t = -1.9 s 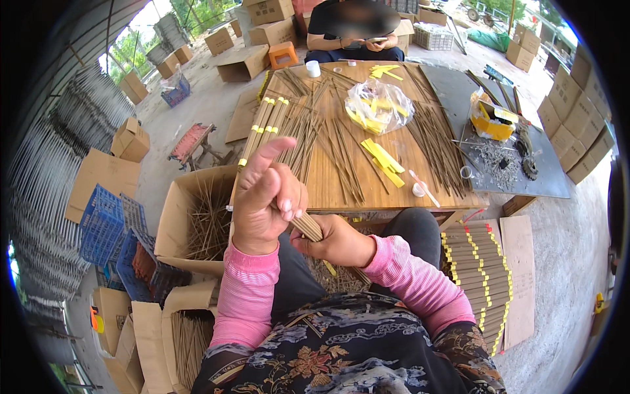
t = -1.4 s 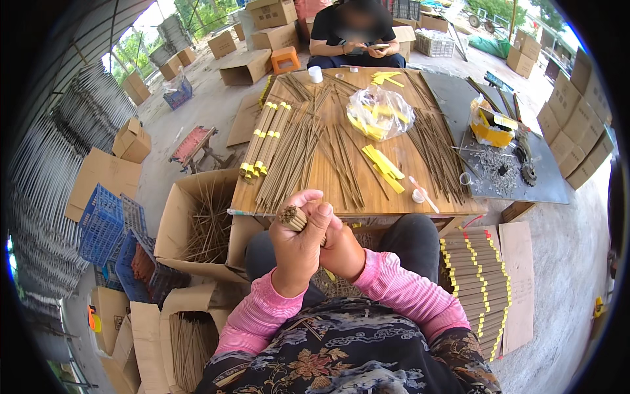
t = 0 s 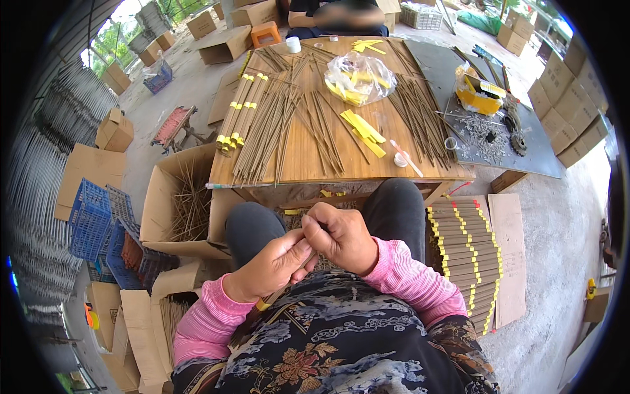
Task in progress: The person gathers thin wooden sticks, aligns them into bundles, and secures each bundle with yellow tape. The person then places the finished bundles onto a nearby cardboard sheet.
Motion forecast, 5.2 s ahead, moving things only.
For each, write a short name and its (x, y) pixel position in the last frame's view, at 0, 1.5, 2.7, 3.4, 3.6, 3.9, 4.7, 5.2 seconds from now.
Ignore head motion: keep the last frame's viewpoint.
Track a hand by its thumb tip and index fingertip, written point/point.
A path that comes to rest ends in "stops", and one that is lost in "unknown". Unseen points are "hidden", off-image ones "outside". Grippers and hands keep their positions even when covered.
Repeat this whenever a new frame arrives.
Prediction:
bundle of thin wooden sticks: (281, 284) (270, 211) (270, 246) (284, 239) (291, 238) (291, 237) (302, 240) (299, 235)
yellow paper strip: hidden (299, 203) (303, 241) (287, 226) (284, 217) (283, 221) (292, 230) (297, 236)
left hand: (309, 238)/(323, 247) (268, 209)/(283, 212) (270, 228)/(292, 235) (275, 227)/(293, 221) (284, 232)/(296, 217) (285, 233)/(297, 217) (291, 235)/(287, 206) (286, 234)/(286, 207)
right hand: (307, 223)/(315, 227) (289, 194)/(290, 201) (281, 235)/(295, 248) (291, 232)/(303, 226) (297, 236)/(301, 236) (298, 237)/(295, 237) (303, 248)/(294, 237) (300, 250)/(318, 248)

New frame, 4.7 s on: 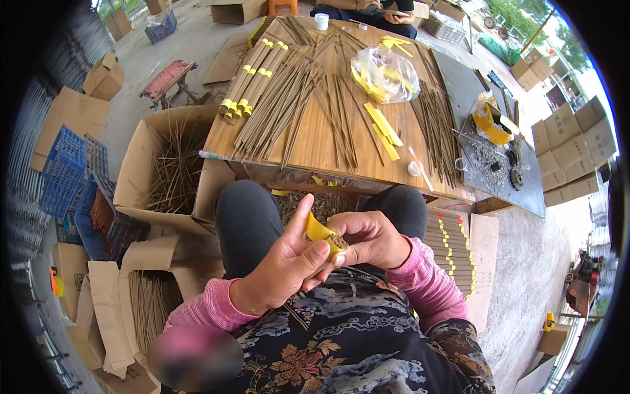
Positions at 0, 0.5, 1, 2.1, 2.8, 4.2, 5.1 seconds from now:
bundle of thin wooden sticks: (330, 246) (324, 239) (325, 239) (340, 250) (323, 267) (327, 233) (356, 256)
yellow paper strip: (320, 233) (322, 239) (323, 238) (327, 239) (342, 267) (334, 240) (361, 243)
left hand: (324, 242)/(308, 201) (315, 238)/(306, 201) (317, 238)/(309, 202) (336, 251)/(315, 202) (339, 271)/(331, 218) (325, 238)/(315, 202) (356, 238)/(371, 228)
right hand: (336, 258)/(322, 242) (326, 257)/(343, 255) (328, 255)/(345, 254) (344, 265)/(334, 247) (350, 273)/(343, 264) (336, 269)/(347, 233) (368, 257)/(381, 214)

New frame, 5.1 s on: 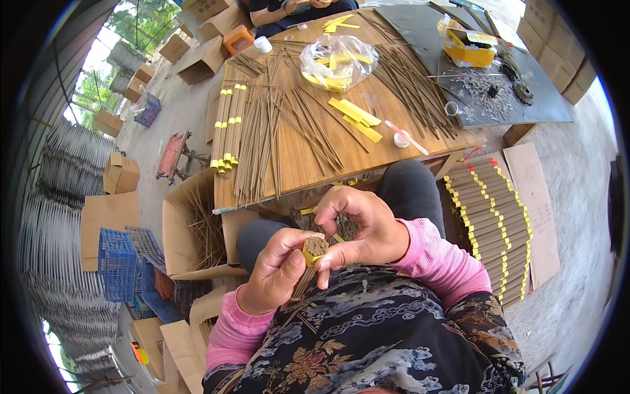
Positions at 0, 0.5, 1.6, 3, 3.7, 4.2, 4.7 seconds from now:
bundle of thin wooden sticks: (307, 271) (338, 238) (317, 183) (297, 205) (285, 234) stops
yellow paper strip: (310, 258) (337, 247) (303, 165) (275, 170) (258, 197) stops
flat wooden glue spatula: (407, 138) (407, 138) (414, 137) (332, 162) (285, 206) stops
left hand: (299, 256)/(320, 239) (329, 252)/(345, 228) (289, 170)/(305, 153) (254, 175)/(278, 155) (241, 198)/(266, 174) stops
right hand: (323, 269)/(325, 223) (343, 263)/(337, 204) (426, 144)/(428, 147) (364, 167)/(354, 167) (317, 204)/(306, 206) stops

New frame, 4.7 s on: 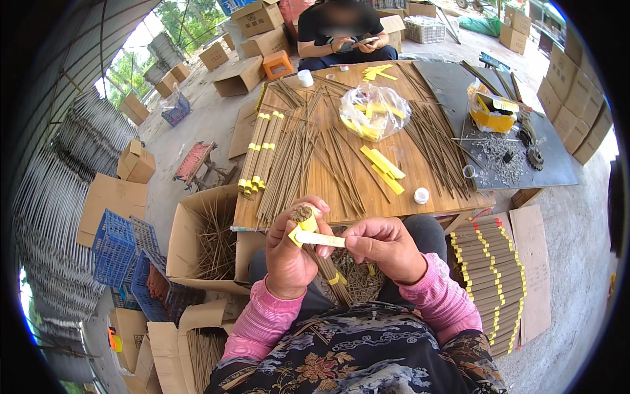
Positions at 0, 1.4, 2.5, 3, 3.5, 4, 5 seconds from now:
bundle of thin wooden sticks: (325, 263) (333, 245) (347, 266) (338, 279) (333, 276) (333, 272) (308, 243)
yellow paper strip: (305, 228) (315, 214) (354, 243) (344, 249) (336, 243) (337, 235) (293, 194)
flat wooden glue spatula: (325, 239) (416, 184) (425, 193) stops
left hand: (288, 226)/(314, 211) (299, 214)/(321, 202) (344, 248)/(355, 226) (328, 249)/(354, 237) (318, 240)/(349, 233) (319, 234)/(348, 226) (274, 195)/(306, 180)
right hand: (352, 242)/(342, 244) (428, 199)/(429, 193) (352, 271)/(337, 219) (349, 267)/(331, 225) (339, 254)/(325, 217) (337, 252)/(325, 214) (312, 265)/(304, 243)

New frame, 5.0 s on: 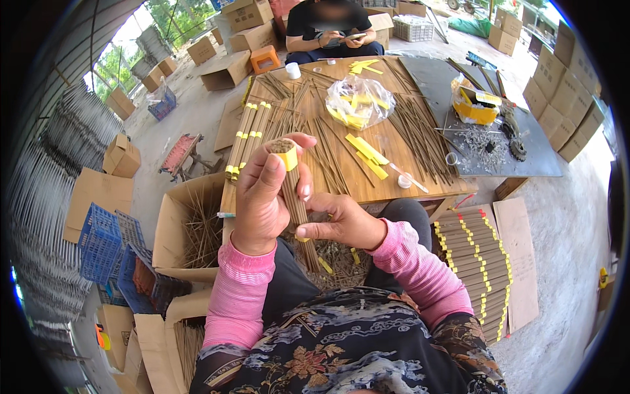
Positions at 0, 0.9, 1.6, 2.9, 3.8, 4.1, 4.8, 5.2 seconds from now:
bundle of thin wooden sticks: (298, 212) (251, 216) (270, 213) (279, 195) (332, 231) (316, 288) (319, 291) (313, 268)
yellow paper strip: (286, 159) (333, 197) hidden hidden hidden (265, 344) (264, 346) hidden
left hand: (269, 158)/(298, 148) (205, 218)/(208, 194) (227, 158)/(237, 152) (307, 179)/(296, 169) (352, 246)/(346, 205) (364, 279)/(360, 263) (337, 254)/(349, 270) (328, 246)/(337, 257)
right hand: (302, 236)/(294, 216) (318, 194)/(301, 211) (274, 236)/(286, 232) (290, 219)/(288, 201) (332, 251)/(338, 206) (351, 271)/(343, 252) (352, 264)/(345, 258) (337, 250)/(326, 239)

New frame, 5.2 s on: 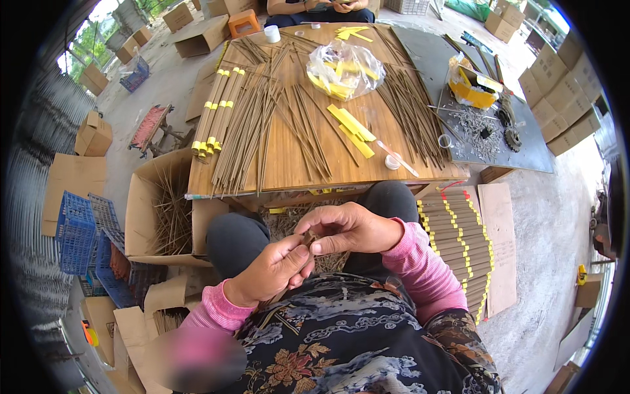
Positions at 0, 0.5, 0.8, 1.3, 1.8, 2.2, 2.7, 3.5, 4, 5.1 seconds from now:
bundle of thin wooden sticks: (290, 271) (274, 228) (273, 224) (268, 241) (272, 257) (273, 258) (273, 266) (286, 251) (299, 263) (294, 289)
yellow paper strip: hidden (343, 118) (348, 129) (292, 233) (284, 240) (299, 252) (284, 240) (278, 228) (292, 248) (311, 282)
left hand: (307, 245)/(317, 255) (278, 216)/(289, 224) (276, 214)/(288, 222) (275, 227)/(289, 228) (276, 242)/(291, 230) (274, 237)/(294, 241) (272, 235)/(291, 250) (285, 244)/(290, 222) (292, 256)/(282, 214) (303, 270)/(308, 226)
right hand: (317, 250)/(304, 235) (339, 117)/(348, 111) (336, 111)/(338, 108) (286, 226)/(293, 238) (284, 241)/(294, 250) (284, 242)/(294, 253) (289, 245)/(299, 250) (295, 247)/(296, 243) (310, 264)/(300, 255) (315, 271)/(305, 267)

